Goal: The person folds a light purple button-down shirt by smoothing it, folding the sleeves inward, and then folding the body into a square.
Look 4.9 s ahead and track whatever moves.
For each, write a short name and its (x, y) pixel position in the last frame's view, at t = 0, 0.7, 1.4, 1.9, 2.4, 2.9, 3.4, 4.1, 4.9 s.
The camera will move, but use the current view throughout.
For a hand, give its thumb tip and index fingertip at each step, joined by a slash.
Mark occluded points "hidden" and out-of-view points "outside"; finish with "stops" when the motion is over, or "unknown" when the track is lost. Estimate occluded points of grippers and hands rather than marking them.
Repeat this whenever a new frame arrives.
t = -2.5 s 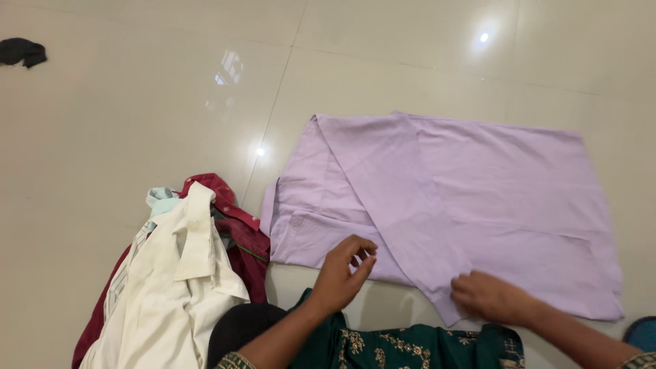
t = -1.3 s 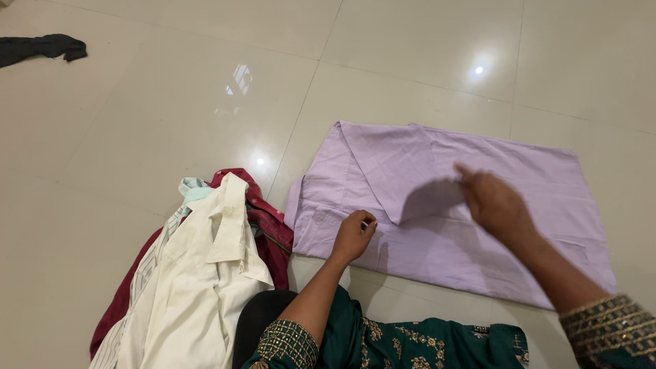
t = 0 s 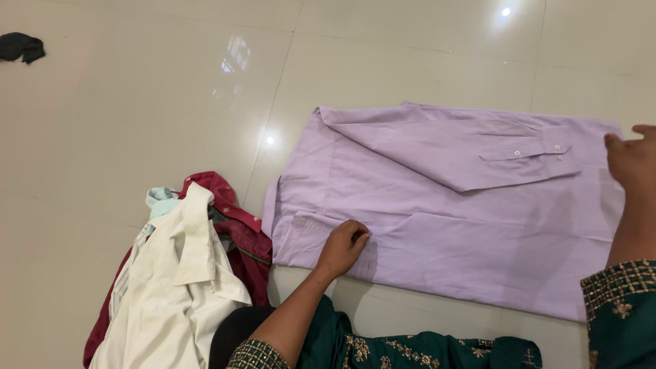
light purple button-down shirt: (451, 205) (463, 199) (458, 193) (453, 196) (451, 199) (451, 225) (448, 226) (451, 228) (455, 219)
left hand: (366, 236)/(365, 233) (382, 158)/(383, 130) (351, 119)/(347, 98) (342, 115)/(342, 108) (319, 133)/(328, 127) (315, 177)/(319, 172) (309, 184)/(312, 179) (306, 194)/(311, 186) (396, 187)/(391, 163)
right hand: (608, 136)/(633, 128) (529, 138)/(528, 134) (540, 134)/(549, 114) (535, 135)/(548, 120) (564, 148)/(568, 150) (558, 217)/(550, 208) (558, 226)/(550, 215) (560, 239)/(551, 222) (406, 188)/(410, 164)

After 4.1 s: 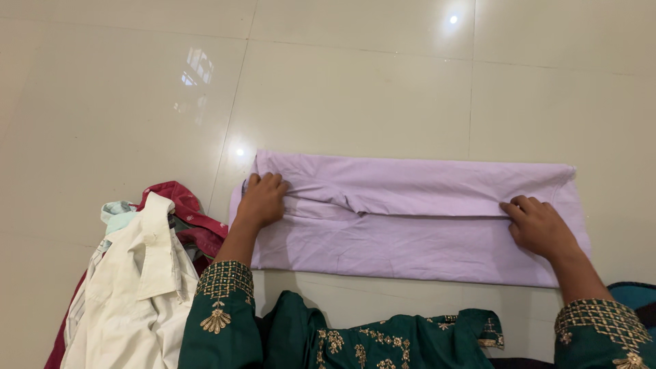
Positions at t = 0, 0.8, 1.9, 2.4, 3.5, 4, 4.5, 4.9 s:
left hand: (279, 195)/(284, 186) (364, 183)/(359, 160) (366, 190)/(360, 164) (365, 191)/(359, 165) (278, 177)/(267, 166) (280, 168)/(274, 157) (276, 177)/(274, 164) (275, 169)/(271, 159)
right hand: (513, 220)/(505, 206) (374, 183)/(376, 161) (512, 176)/(530, 154) (484, 182)/(498, 158) (491, 183)/(505, 159) stops

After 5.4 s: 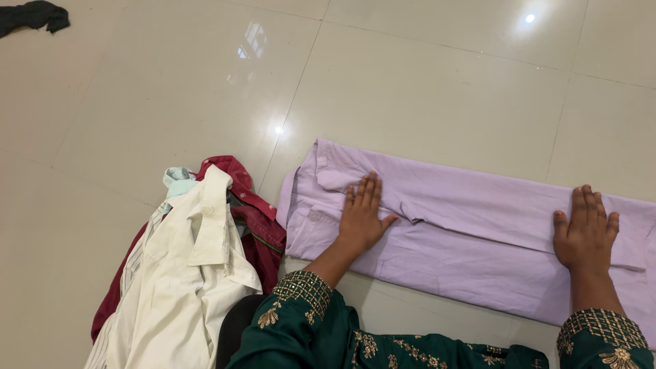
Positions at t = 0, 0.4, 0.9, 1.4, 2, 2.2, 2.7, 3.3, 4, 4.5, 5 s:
light purple button-down shirt: (469, 233) (470, 235) (470, 235) (467, 237) (466, 236) (466, 235) (471, 235) (452, 230) (448, 226) (457, 229) (455, 229)
left hand: (397, 216)/(376, 178) (358, 194)/(331, 170) (349, 189)/(352, 182) (359, 188)/(356, 168) (365, 184)/(352, 155) (365, 179)/(350, 154) (371, 181)/(359, 154) (437, 234)/(433, 202) (438, 233)/(434, 200) (439, 234)/(427, 199) (439, 236)/(428, 200)
right hand: (560, 214)/(580, 190) (560, 215)/(582, 192) (561, 216)/(582, 193) (560, 216)/(582, 192) (561, 214)/(582, 190) (559, 215)/(581, 191) (557, 210)/(580, 187) (468, 217)/(483, 190) (630, 227)/outside (443, 218)/(455, 190) (587, 218)/(623, 204)

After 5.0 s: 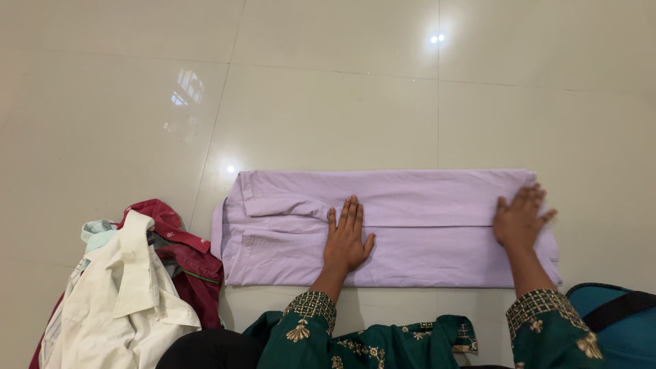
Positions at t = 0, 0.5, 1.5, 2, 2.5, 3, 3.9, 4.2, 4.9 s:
left hand: (372, 235)/(357, 204) (372, 237)/(358, 204) (300, 211)/(290, 187) (301, 210)/(290, 187) (299, 209)/(289, 185) stops
right hand: (493, 197)/(518, 180) (364, 203)/(365, 179) (366, 204)/(368, 180) (320, 203)/(323, 180) (387, 198)/(392, 174) (459, 192)/(470, 171) (303, 275)/(300, 244) (357, 268)/(364, 235) (502, 268)/(523, 242)

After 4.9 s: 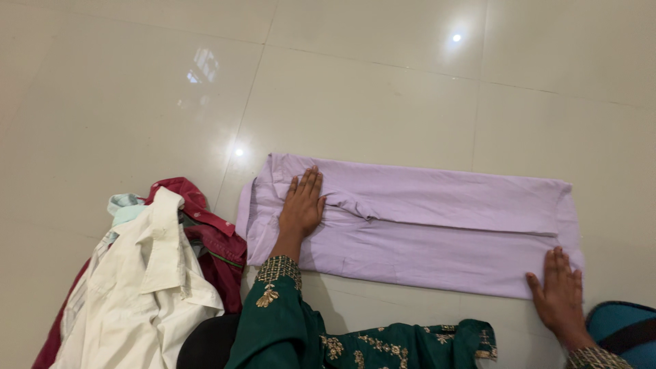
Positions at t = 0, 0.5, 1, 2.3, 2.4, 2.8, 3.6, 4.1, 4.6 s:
left hand: (324, 197)/(318, 173) (322, 196)/(316, 171) (321, 195)/(317, 171) (371, 195)/(358, 171) (356, 197)/(340, 174) (292, 192)/(277, 172) (288, 186)/(279, 187) (286, 187)/(281, 194) (278, 184)/(272, 191)
right hand: (530, 275)/(555, 251) (398, 213)/(405, 186) (447, 187)/(460, 164) (532, 198)/(552, 179) (532, 198)/(551, 180) (534, 201)/(553, 182) (369, 223)/(378, 221) (367, 218)/(372, 220) (368, 222)/(374, 227)

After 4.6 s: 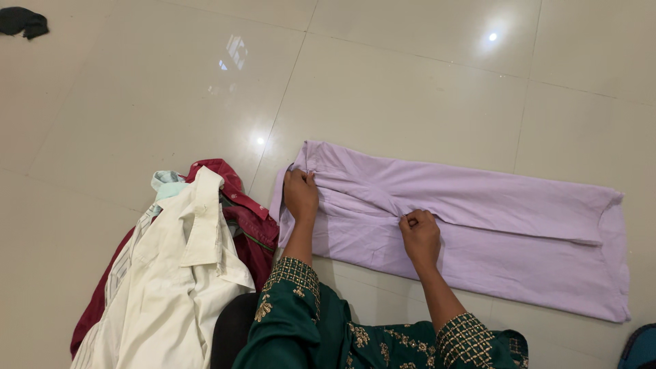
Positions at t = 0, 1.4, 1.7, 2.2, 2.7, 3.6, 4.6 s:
light purple button-down shirt: (451, 225) (443, 212) (441, 213) (444, 215) (433, 217) (452, 214) (394, 212)
left hand: (312, 173)/(306, 180) (363, 182)/(350, 154) (363, 181)/(350, 154) (389, 173)/(378, 155) (551, 180)/(558, 167) (580, 169)/(586, 166) (435, 189)/(439, 168)
right hand: (402, 217)/(407, 222) (544, 181)/(566, 164) (564, 181)/(586, 167) (601, 271)/(631, 279) (582, 272)/(622, 286) (599, 261)/(599, 257) (429, 262)/(431, 252)

